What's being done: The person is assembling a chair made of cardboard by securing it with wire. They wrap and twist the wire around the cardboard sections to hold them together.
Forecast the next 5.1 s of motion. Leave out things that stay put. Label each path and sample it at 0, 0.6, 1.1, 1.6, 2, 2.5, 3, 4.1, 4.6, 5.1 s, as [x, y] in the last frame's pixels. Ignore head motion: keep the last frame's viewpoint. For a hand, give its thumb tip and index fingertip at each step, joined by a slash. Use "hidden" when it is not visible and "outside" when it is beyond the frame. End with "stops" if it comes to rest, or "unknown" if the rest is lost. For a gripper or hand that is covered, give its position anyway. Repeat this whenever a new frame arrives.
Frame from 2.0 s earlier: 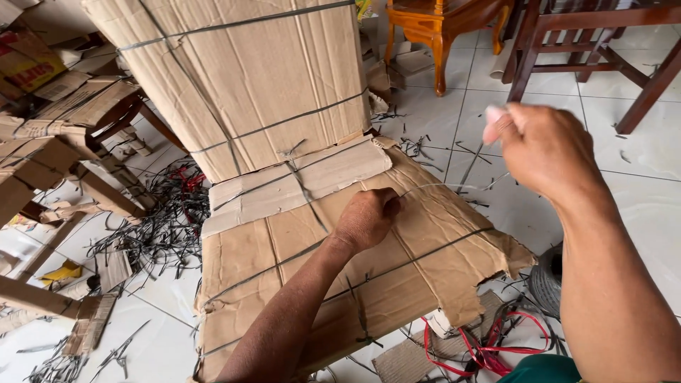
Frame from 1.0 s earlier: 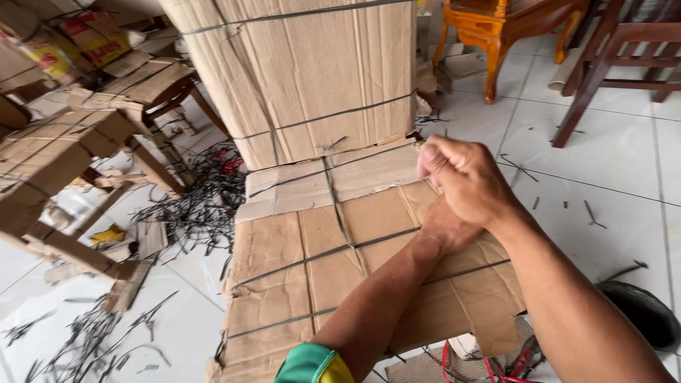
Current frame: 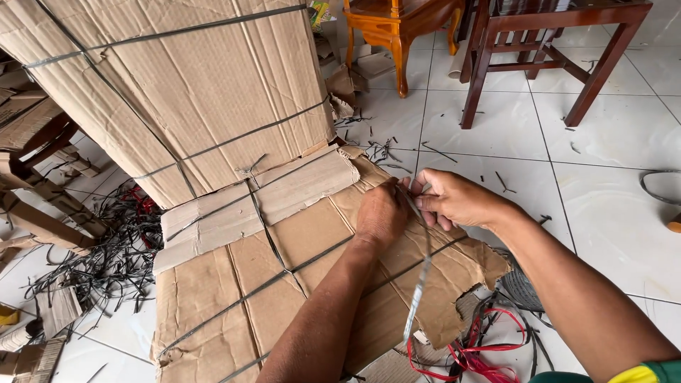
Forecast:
grey plastic tying string: [424, 236] [427, 235] [418, 236] [454, 198] [452, 194] [423, 209] [399, 211] [425, 184] [430, 143] [426, 184]
left hand: [409, 181]/[407, 191] [408, 189]/[395, 195] [397, 200]/[387, 196] [428, 170]/[427, 175] [436, 178]/[420, 180] [422, 167]/[420, 187] [417, 170]/[417, 191] [419, 161]/[420, 144] [434, 146]/[423, 133] [428, 195]/[419, 193]
right hand: [417, 202]/[414, 196] [411, 192]/[404, 188] [427, 194]/[427, 200] [437, 205]/[430, 210] [438, 196]/[437, 205] [445, 206]/[432, 207] [443, 173]/[446, 178] [432, 182]/[436, 193] [425, 181]/[429, 189] [436, 171]/[436, 187]

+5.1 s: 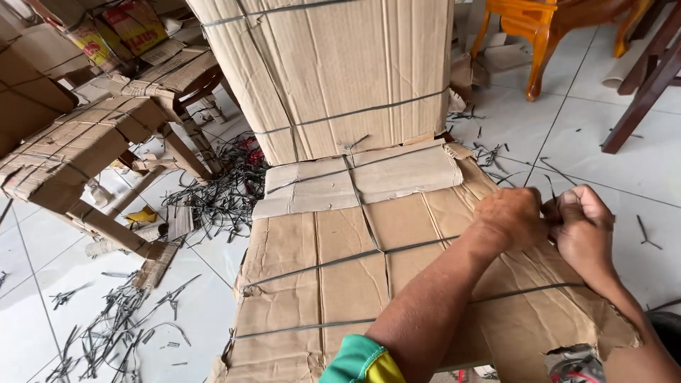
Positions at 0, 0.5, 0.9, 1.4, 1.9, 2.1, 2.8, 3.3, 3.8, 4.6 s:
grey plastic tying string: [547, 207] [548, 208] [546, 219] [564, 209] [545, 202] [545, 202] [544, 220] [539, 202] [535, 206] [536, 216]
left hand: [548, 221]/[535, 216] [540, 222]/[538, 217] [546, 217]/[538, 210] [559, 219]/[556, 221] [551, 206]/[545, 224] [551, 204]/[540, 224] [558, 208]/[521, 192] [534, 203]/[525, 185] [548, 213]/[529, 190] [547, 220]/[534, 215]
right hand: [564, 195]/[559, 214] [558, 200]/[556, 211] [550, 209]/[545, 211] [581, 189]/[565, 198] [554, 217]/[552, 200] [555, 219]/[547, 200] [553, 217]/[546, 214] [560, 213]/[547, 204] [543, 211]/[541, 203] [542, 214]/[539, 213]

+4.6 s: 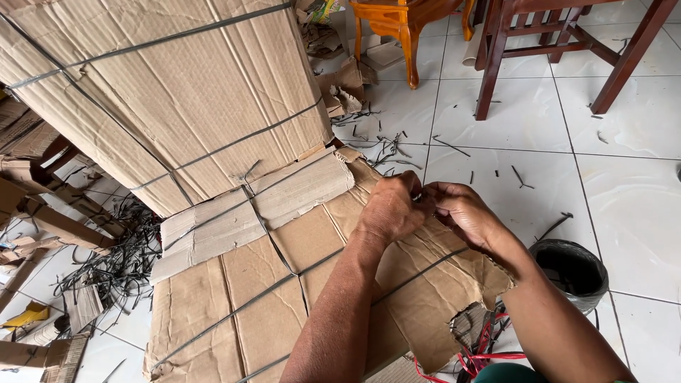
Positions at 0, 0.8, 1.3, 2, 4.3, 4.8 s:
grey plastic tying string: [419, 197] [425, 205] [424, 202] [442, 191] hidden [405, 165]
left hand: [427, 198]/[418, 196] [419, 193]/[415, 196] [418, 190]/[417, 198] [428, 202]/[421, 187] [412, 191]/[410, 186] [409, 181]/[404, 182]
right hand: [423, 194]/[420, 193] [455, 168]/[449, 188] [457, 175]/[449, 191] [476, 180]/[463, 183] outside outside

